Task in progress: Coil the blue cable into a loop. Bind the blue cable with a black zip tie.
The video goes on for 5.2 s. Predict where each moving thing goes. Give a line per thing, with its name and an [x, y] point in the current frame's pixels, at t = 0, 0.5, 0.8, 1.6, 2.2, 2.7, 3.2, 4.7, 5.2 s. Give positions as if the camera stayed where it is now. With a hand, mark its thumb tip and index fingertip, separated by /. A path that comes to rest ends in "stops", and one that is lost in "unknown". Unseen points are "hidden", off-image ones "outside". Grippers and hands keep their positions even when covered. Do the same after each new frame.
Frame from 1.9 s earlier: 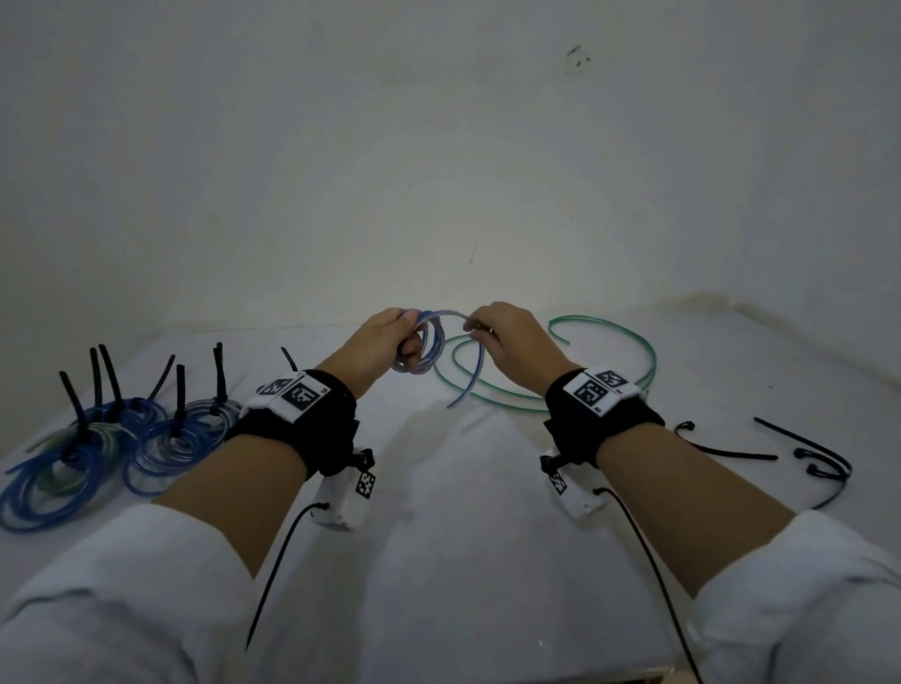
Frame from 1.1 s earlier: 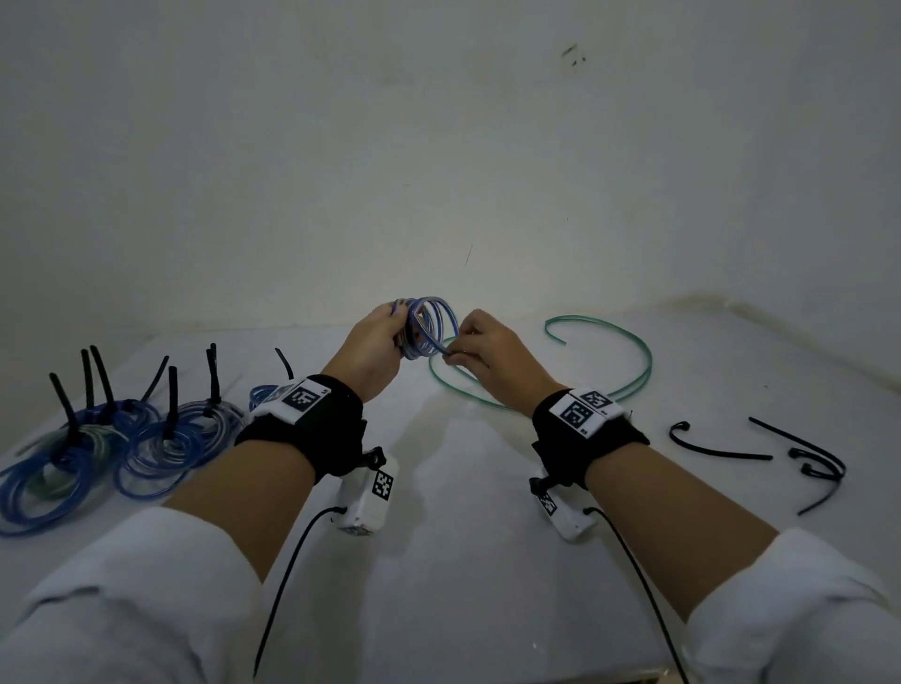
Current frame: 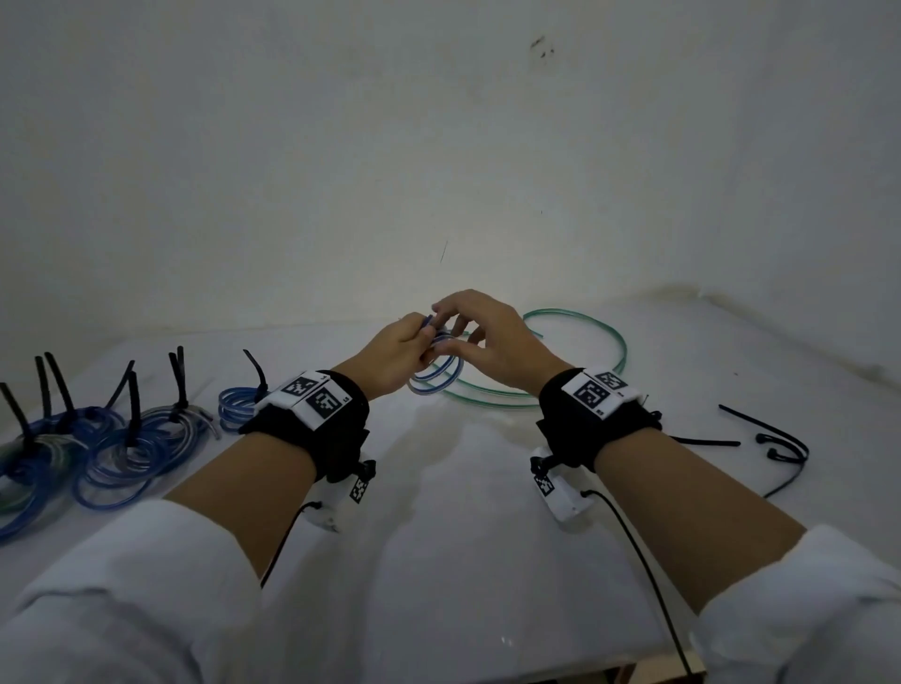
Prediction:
blue cable: [438, 365] [449, 363] [469, 362] [592, 373] [557, 359] [470, 347] [428, 346] [421, 353] [429, 324]
black zip tie: [700, 441] [700, 441] [700, 441] [700, 441] [658, 403] [540, 374] [490, 343] [448, 312] [438, 306]
left hand: [431, 323]/[436, 341] [446, 325]/[444, 344] [462, 316]/[457, 326] [592, 331]/[589, 341] [555, 317]/[550, 329] [463, 308]/[459, 320] [419, 306]/[415, 316] [419, 313]/[417, 305] [424, 290]/[427, 282]
right hand: [438, 341]/[437, 323] [454, 345]/[450, 314] [474, 334]/[478, 326] [644, 375]/[646, 376] [640, 385]/[634, 374] [546, 362]/[534, 344] [507, 341]/[504, 340] [450, 301]/[441, 310] [444, 296]/[444, 292]

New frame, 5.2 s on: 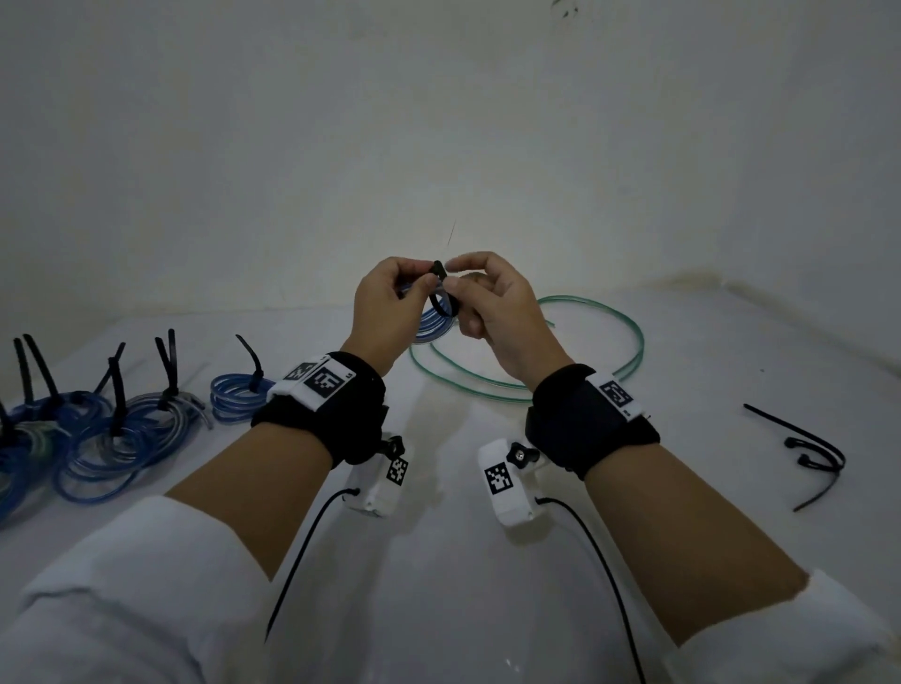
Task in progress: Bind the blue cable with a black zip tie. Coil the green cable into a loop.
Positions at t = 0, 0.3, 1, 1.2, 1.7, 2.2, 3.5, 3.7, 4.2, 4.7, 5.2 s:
blue cable: [432, 313] [438, 300] [437, 311] [439, 313] [448, 323] [471, 354] [249, 365] [210, 380] [200, 405] [210, 400] [221, 396]
black zip tie: [442, 296] [445, 294] [446, 307] [449, 309] [466, 318] [499, 319] [264, 309] [220, 334] [221, 361] [230, 360] [242, 357]
green cable: [510, 385] [510, 385] [510, 385] [510, 385] [510, 385] [510, 385] [510, 385] [510, 385] [510, 385] [510, 385] [475, 379]
left hand: [428, 276]/[431, 267] [432, 267]/[435, 258] [434, 281]/[439, 272] [436, 284]/[441, 277] [450, 302]/[452, 300] [475, 323]/[484, 325] [250, 338]/[281, 328] [206, 360]/[215, 334] [176, 387]/[194, 382] [294, 287]/[300, 279] [423, 369]/[425, 350]
right hand: [449, 283]/[450, 279] [459, 273]/[464, 290] [454, 295]/[452, 301] [458, 294]/[453, 300] [465, 295]/[457, 292] [512, 301]/[509, 302] [264, 348]/[266, 349] [238, 368]/[241, 359] [240, 394]/[229, 393] [391, 357]/[391, 361] [490, 405]/[484, 396]

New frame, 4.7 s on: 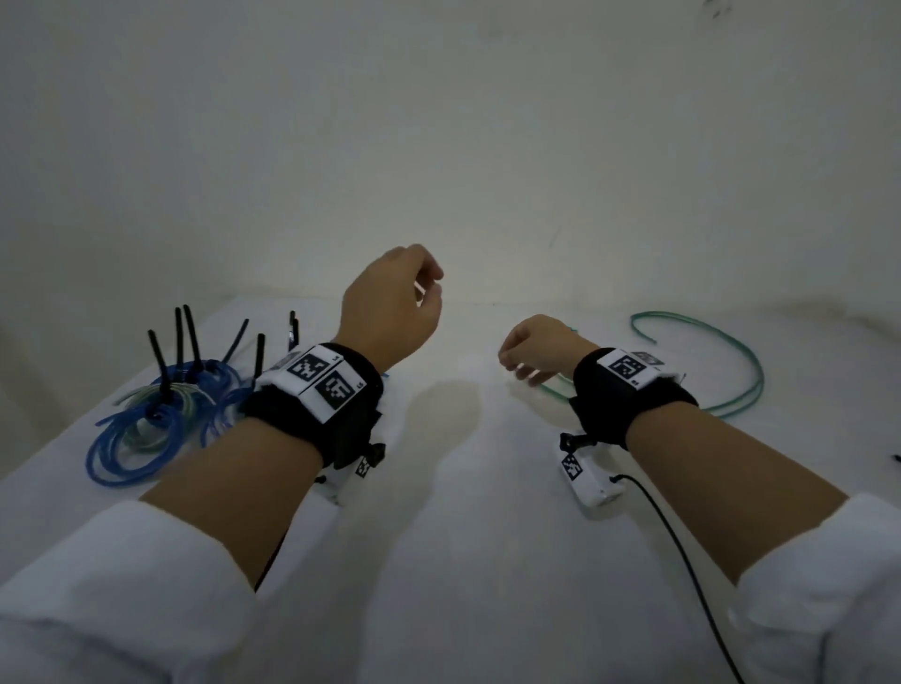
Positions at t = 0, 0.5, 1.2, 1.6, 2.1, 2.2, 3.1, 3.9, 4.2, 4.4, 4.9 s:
green cable: [729, 403] [604, 387] [654, 292] [643, 303] [638, 348] [633, 354] [633, 359] [615, 336] [601, 321] [603, 309] [609, 348]
left hand: [435, 282]/[439, 275] [535, 374]/[535, 355] [493, 351]/[491, 354] [506, 312]/[521, 321] [507, 309]/[530, 288] [513, 297]/[538, 272] [533, 336]/[548, 343] [545, 316]/[540, 352] [513, 302]/[529, 317] [530, 280]/[542, 299] [531, 306]/[529, 316]
right hand: [504, 359]/[504, 363] [598, 419]/[590, 409] [645, 298]/[643, 310] [642, 334]/[628, 335] [625, 355]/[607, 350] [605, 356]/[595, 353] [565, 357]/[548, 357] [586, 325]/[583, 330] [608, 333]/[592, 330] [603, 349]/[578, 349] [591, 337]/[592, 336]

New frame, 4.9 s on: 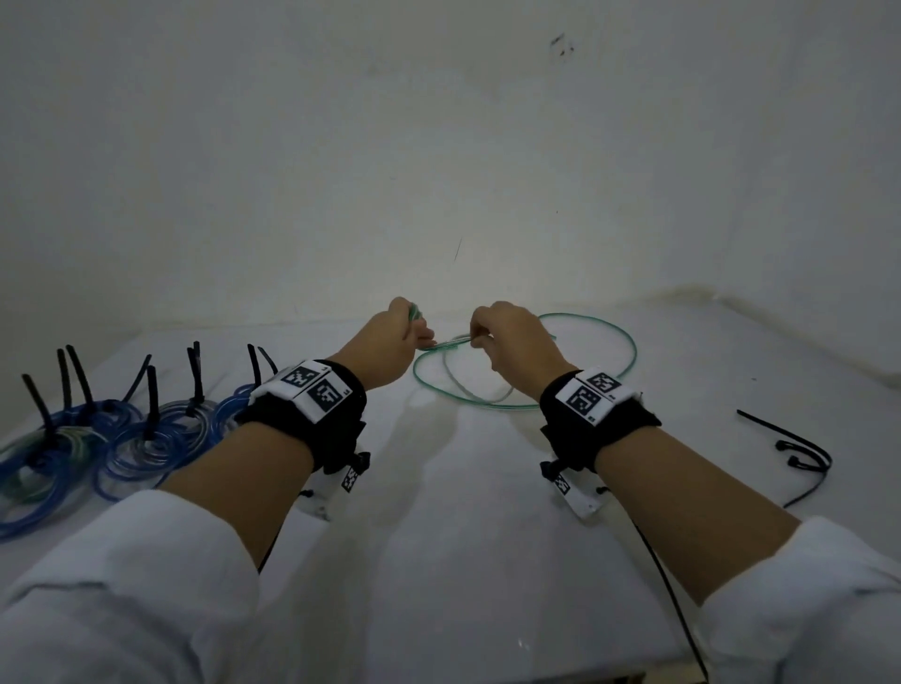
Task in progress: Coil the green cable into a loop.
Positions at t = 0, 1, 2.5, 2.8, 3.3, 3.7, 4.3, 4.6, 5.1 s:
green cable: [450, 341] [449, 347] [427, 325] [429, 303] [426, 327] [421, 308] [429, 322] [423, 341] [410, 307]
left hand: [417, 314]/[416, 323] [414, 318]/[415, 331] [404, 297]/[413, 316] [407, 268]/[425, 284] [408, 295]/[409, 309] [418, 304]/[418, 315] [418, 308]/[418, 330] [428, 315]/[434, 339] [393, 276]/[413, 290]
right hand: [476, 336]/[478, 336] [476, 342]/[475, 343] [500, 335]/[494, 336] [484, 341]/[476, 337] [494, 330]/[477, 320] [451, 338]/[453, 338] [453, 323]/[452, 316] [455, 322]/[458, 320] [486, 334]/[477, 328]

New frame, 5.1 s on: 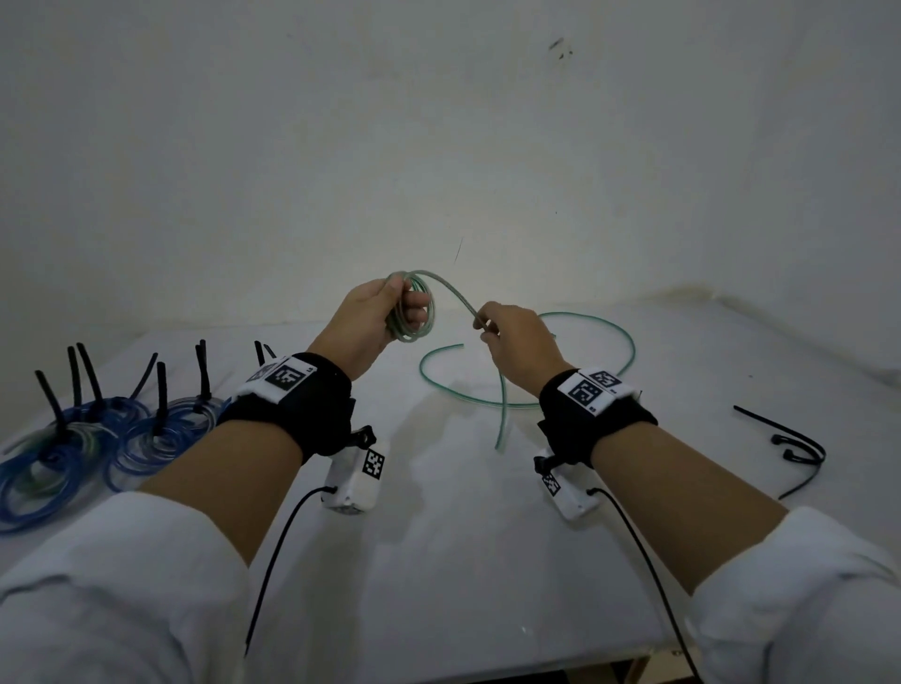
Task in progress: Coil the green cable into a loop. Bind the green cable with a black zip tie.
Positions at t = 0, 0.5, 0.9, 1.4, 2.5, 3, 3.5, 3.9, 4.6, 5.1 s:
green cable: [414, 305] [416, 300] [430, 306] [433, 310] [465, 345] [560, 356] [663, 364] [709, 381] [678, 381] [672, 381]
black zip tie: [795, 433] [795, 433] [795, 433] [795, 433] [795, 433] [795, 433] [795, 433] [803, 430] [800, 411] [792, 461]
black zip tie: [815, 463] [815, 463] [815, 463] [815, 463] [815, 463] [815, 463] [815, 463] [815, 463] [788, 447] [746, 443]
left hand: [398, 275]/[417, 288] [407, 278]/[424, 275] [423, 286]/[442, 292] [419, 288]/[427, 305] [466, 298]/[475, 329] [558, 301]/[555, 341] [664, 321]/[665, 348] [702, 338]/[703, 366] [671, 335]/[675, 365] [666, 336]/[669, 366]
right hand: [487, 332]/[479, 326] [473, 357]/[446, 349] [448, 338]/[448, 343] [471, 299]/[482, 252] [491, 323]/[475, 314] [569, 319]/[556, 324] [713, 331]/[705, 344] [839, 479]/[811, 470] [791, 397]/[783, 395] [786, 441]/[767, 450]

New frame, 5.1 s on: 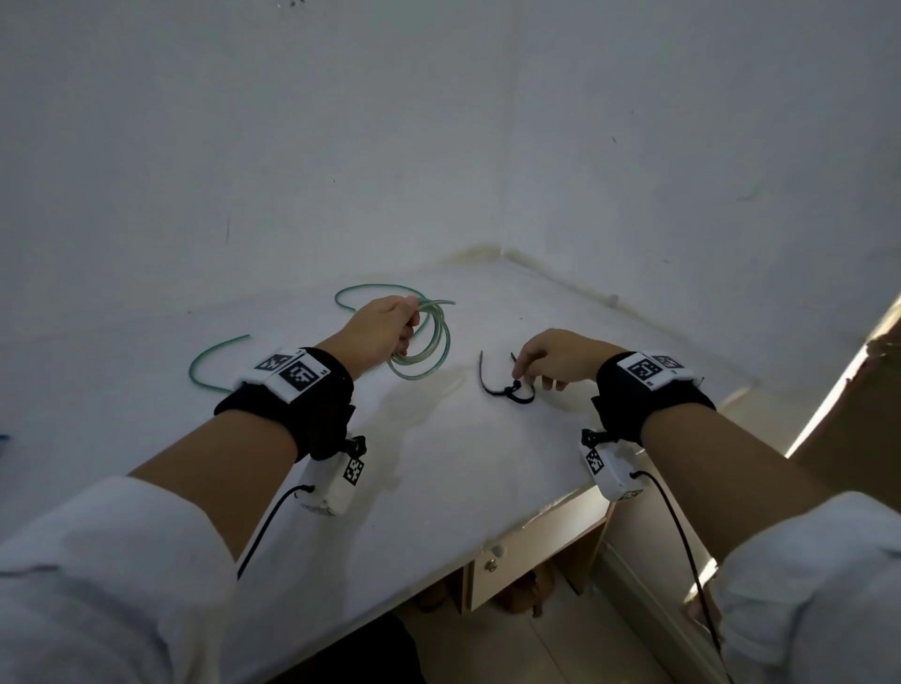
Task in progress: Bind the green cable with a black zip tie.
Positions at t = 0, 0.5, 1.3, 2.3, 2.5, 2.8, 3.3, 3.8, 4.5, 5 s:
green cable: [422, 337] [412, 335] [281, 331] [132, 347] [147, 345] [151, 328] [151, 318] [140, 320] [144, 325] [154, 327]
black zip tie: [529, 386] [524, 394] [310, 276] [114, 274] [135, 272] [147, 256] [174, 291] [160, 320] [164, 324] [165, 330]
left hand: [413, 295]/[415, 323] [401, 294]/[402, 323] [261, 287]/[277, 317] [97, 305]/[116, 329] [110, 291]/[149, 323] [132, 279]/[151, 298] [146, 280]/[147, 287] [132, 288]/[130, 294] [136, 295]/[135, 302] [154, 305]/[149, 307]
right hand: [530, 370]/[518, 381] [506, 385]/[503, 383] [325, 287]/[328, 288] [136, 312]/[125, 311] [144, 303]/[136, 298] [160, 261]/[150, 271] [186, 265]/[175, 278] [174, 292]/[168, 295] stops

